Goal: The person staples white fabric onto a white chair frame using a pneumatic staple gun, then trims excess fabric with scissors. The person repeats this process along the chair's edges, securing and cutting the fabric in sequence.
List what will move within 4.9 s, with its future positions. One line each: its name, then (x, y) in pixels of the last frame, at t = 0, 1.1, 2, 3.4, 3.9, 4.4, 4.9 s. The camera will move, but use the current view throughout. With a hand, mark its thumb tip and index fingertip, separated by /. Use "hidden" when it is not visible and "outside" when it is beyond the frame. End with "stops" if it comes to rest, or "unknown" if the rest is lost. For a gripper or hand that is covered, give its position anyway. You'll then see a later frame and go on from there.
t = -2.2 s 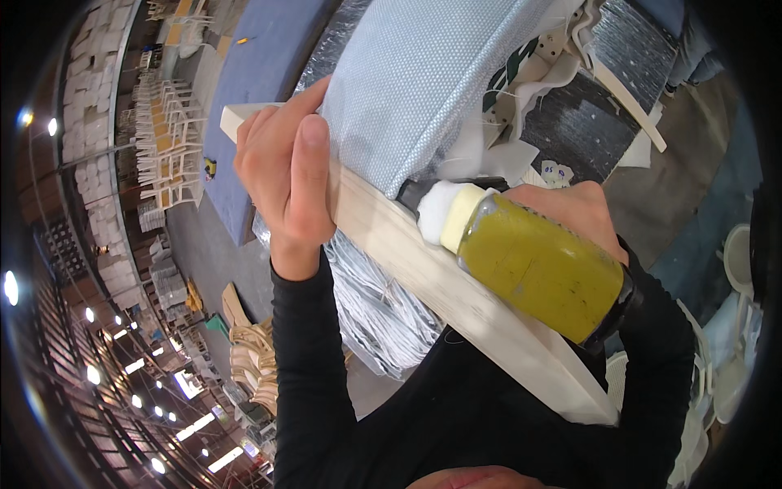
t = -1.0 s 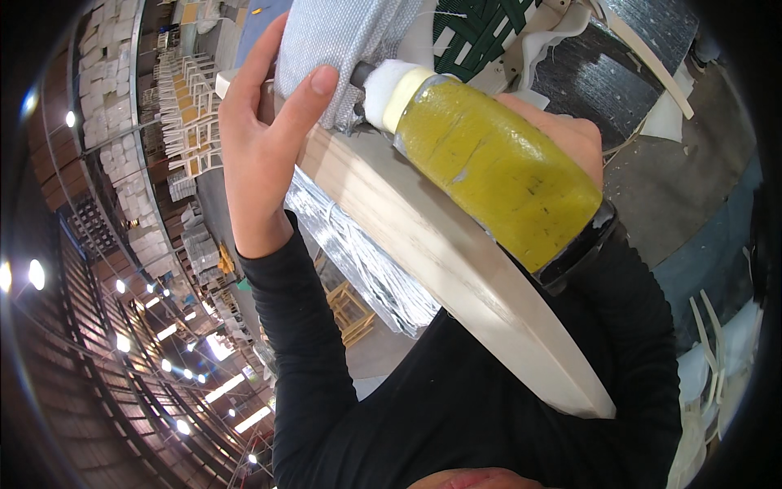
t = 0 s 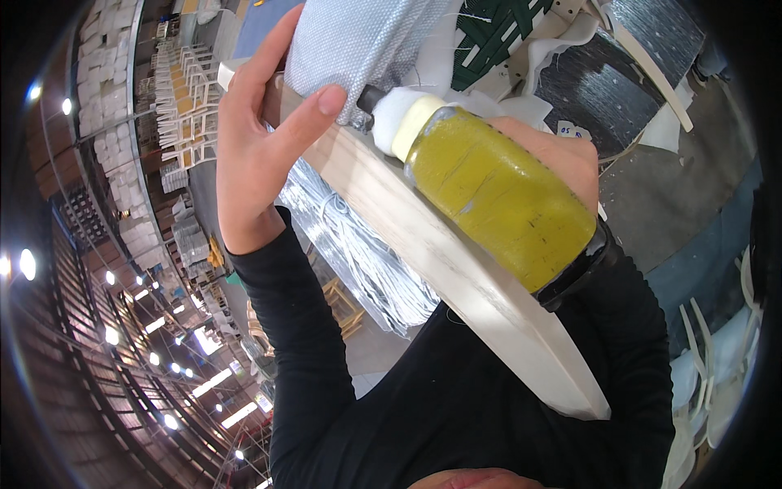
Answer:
white wooden chair with fabric seat: (403, 49) outside outside outside outside hidden hidden
yellow pneumatic staple gun: (495, 196) (591, 150) (596, 80) stops
left hand: (334, 91)/(299, 20) (392, 82)/outside (508, 244)/(505, 240) (543, 210)/(542, 201) (586, 190)/(589, 193) (514, 141)/(508, 134) (421, 259)/(398, 243)
right hand: (461, 188)/(463, 134) (594, 157)/(590, 118) (530, 63)/(491, 23) (434, 110)/(433, 81) (376, 235)/(420, 191) outside unknown

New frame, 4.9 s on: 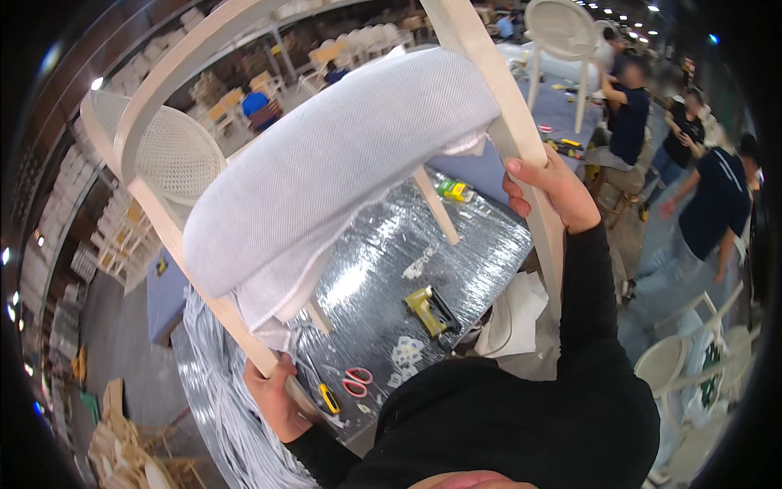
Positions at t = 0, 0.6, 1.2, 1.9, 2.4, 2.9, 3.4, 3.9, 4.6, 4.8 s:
white wooden chair with fabric seat: (342, 183) (359, 201) (359, 201) (361, 203) (365, 192) (368, 188) (360, 215) stops
yellow pneumatic staple gun: (430, 312) (430, 312) (430, 312) (424, 301) (474, 270) (501, 239) (491, 246) (486, 236) stops
left hand: (288, 354)/(278, 349) (356, 360)/(349, 360) (344, 317)/(335, 321) (366, 152)/(349, 156) (341, 189)/(328, 174) (346, 222)/(345, 207) (299, 229)/(290, 223) (383, 282)/(351, 249) (383, 285)/(362, 256) (378, 286)/(361, 257)
right hand: (507, 162)/(500, 156) (444, 147)/(443, 151) (435, 140)/(430, 153) (435, 317)/(422, 308) (480, 272)/(477, 263) (506, 249)/(506, 235) (495, 257)/(496, 241) (452, 214)/(442, 212) (575, 163)/(580, 170) (582, 172)/(574, 177)

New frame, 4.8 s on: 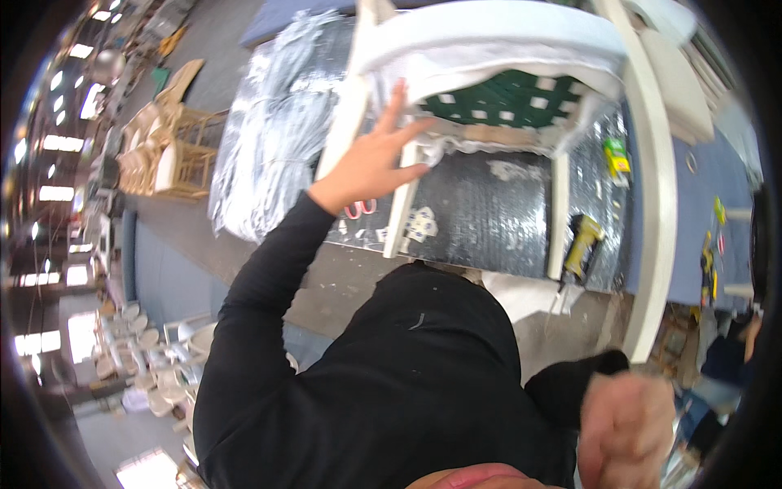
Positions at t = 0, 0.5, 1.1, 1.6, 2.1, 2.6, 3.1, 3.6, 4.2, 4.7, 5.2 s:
white wooden chair with fabric seat: (495, 73) (495, 73) (495, 73) (495, 73) (474, 88) (474, 86) (472, 84) (483, 92) (502, 81) (500, 68) (502, 65)
yellow pneumatic staple gun: (582, 247) (574, 237) (549, 220) (400, 146) (389, 134) (391, 133) (394, 131) (438, 221) (460, 317) (483, 283) (557, 275)
left hand: (420, 169)/(433, 122) (419, 158)/(434, 124) (341, 64)/(346, 48) (374, 68)/(397, 28) (380, 39)/(398, 26) (378, 32)/(398, 26) (380, 34)/(399, 27) (380, 36)/(399, 26) (388, 36)/(401, 25) outside outside
right hand: (618, 474)/(612, 463) (570, 246)/(586, 244) (523, 216)/(531, 206) (389, 148)/(399, 116) (383, 140)/(392, 109) (385, 143)/(397, 110) (386, 142)/(400, 110) (424, 228)/(442, 211) (448, 313)/(458, 322) (475, 285)/(482, 284) (552, 283)/(560, 278)

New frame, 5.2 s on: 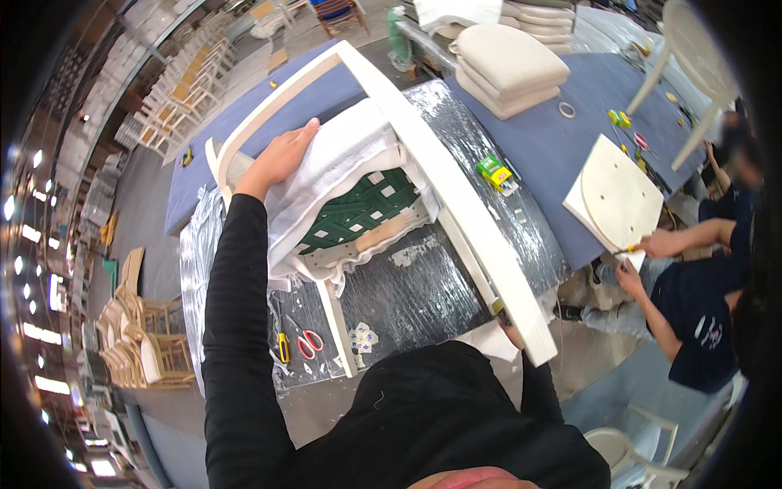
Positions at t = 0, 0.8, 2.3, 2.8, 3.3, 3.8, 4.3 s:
white wooden chair with fabric seat: (342, 183) (341, 177) (331, 199) stops
yellow pneumatic staple gun: (500, 309) (520, 255) (518, 265) stops
short fabric piping strip: hidden hidden (279, 321) (258, 315) (265, 320) (293, 308) (292, 326)
left hand: (312, 125)/(312, 129) (376, 125)/(360, 100) (286, 330)/(284, 334) (259, 318)/(261, 313) (263, 325)/(260, 314) (323, 320)/(326, 303) (322, 332)/(320, 317)
right hand: (501, 318)/(507, 309) (512, 272)/(530, 251) (475, 377)/(476, 368) (472, 383)/(473, 376) (399, 322)/(395, 312) (356, 314)/(355, 303) (328, 344)/(323, 290)

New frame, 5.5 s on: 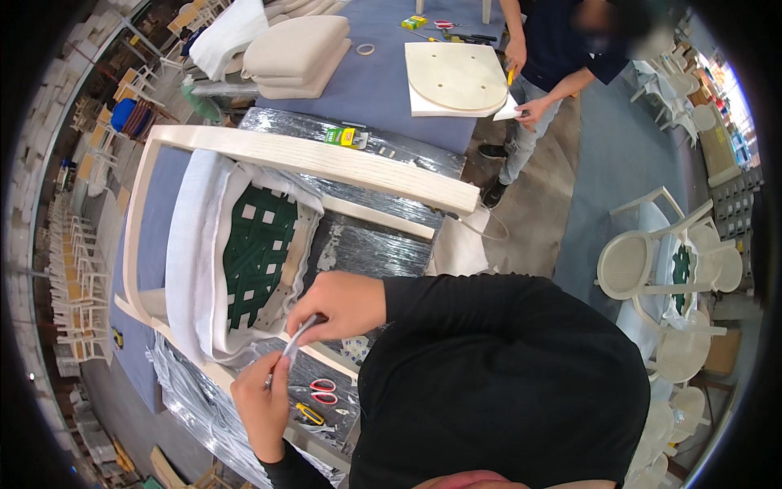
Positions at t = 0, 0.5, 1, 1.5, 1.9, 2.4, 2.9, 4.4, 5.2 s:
yellow pneumatic staple gun: (417, 186) (417, 186) (417, 186) (417, 186) (417, 186) (419, 179) (421, 173) (264, 184) (269, 181)
short fabric piping strip: (291, 346) (298, 329) (294, 364) (295, 362) (287, 347) (222, 253) (201, 181) (204, 176) (209, 201)
left hand: (289, 366)/(279, 353) (304, 329)/(297, 320) (314, 334)/(301, 327) (315, 329)/(305, 326) (304, 314)/(294, 308) (236, 238)/(230, 230) (215, 178)/(212, 174) (221, 172)/(218, 154) (221, 167)/(203, 148)
right hand: (308, 343)/(301, 335) (323, 310)/(314, 299) (336, 309)/(321, 299) (332, 311)/(321, 302) (319, 297)/(305, 282) (317, 237)/(308, 223) (428, 200)/(432, 183) (275, 214)/(269, 175) (266, 204)/(264, 188)

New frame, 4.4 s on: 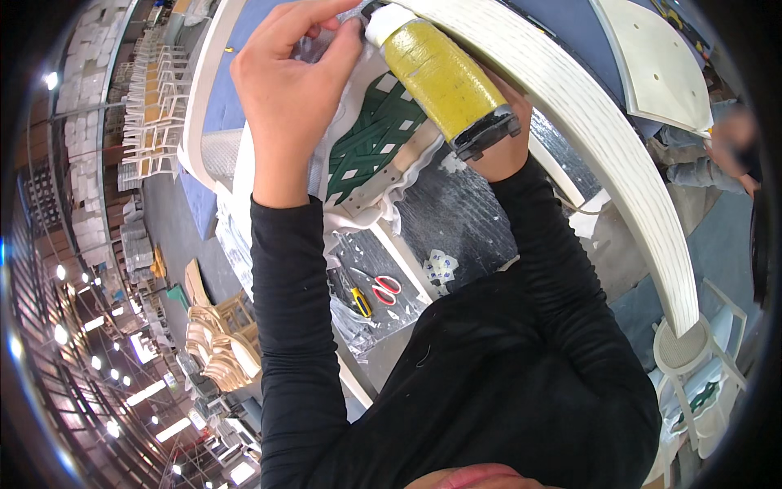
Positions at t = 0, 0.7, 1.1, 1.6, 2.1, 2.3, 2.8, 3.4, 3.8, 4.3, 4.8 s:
yellow pneumatic staple gun: (440, 79) (455, 80) (430, 68) (375, 136) (364, 121) (366, 126) (408, 152) (435, 96) (431, 86) (435, 84) (429, 99)
short fabric piping strip: (324, 43) (327, 96) (306, 105) hidden hidden hidden (299, 135) (335, 101) (336, 98) (336, 105) (324, 120)
left hand: (359, 31)/(360, 1) (362, 24)/outside (339, 31)/outside (260, 119)/(268, 97) (258, 121)/(266, 96) (262, 116)/(270, 94) (262, 106)/(261, 90) (336, 48)/(314, 62) (333, 55)/(317, 72) (341, 51)/(321, 81) (333, 68)/(306, 99)
right hand: (431, 116)/(441, 58) (422, 98)/(426, 73) (412, 106)/(412, 68) (396, 75)/(337, 89) (381, 65)/(328, 76) (376, 68)/(327, 80) (426, 98)/(372, 123) (417, 138)/(418, 84) (415, 115)/(409, 90) (410, 111)/(408, 85) (407, 140)/(402, 83)

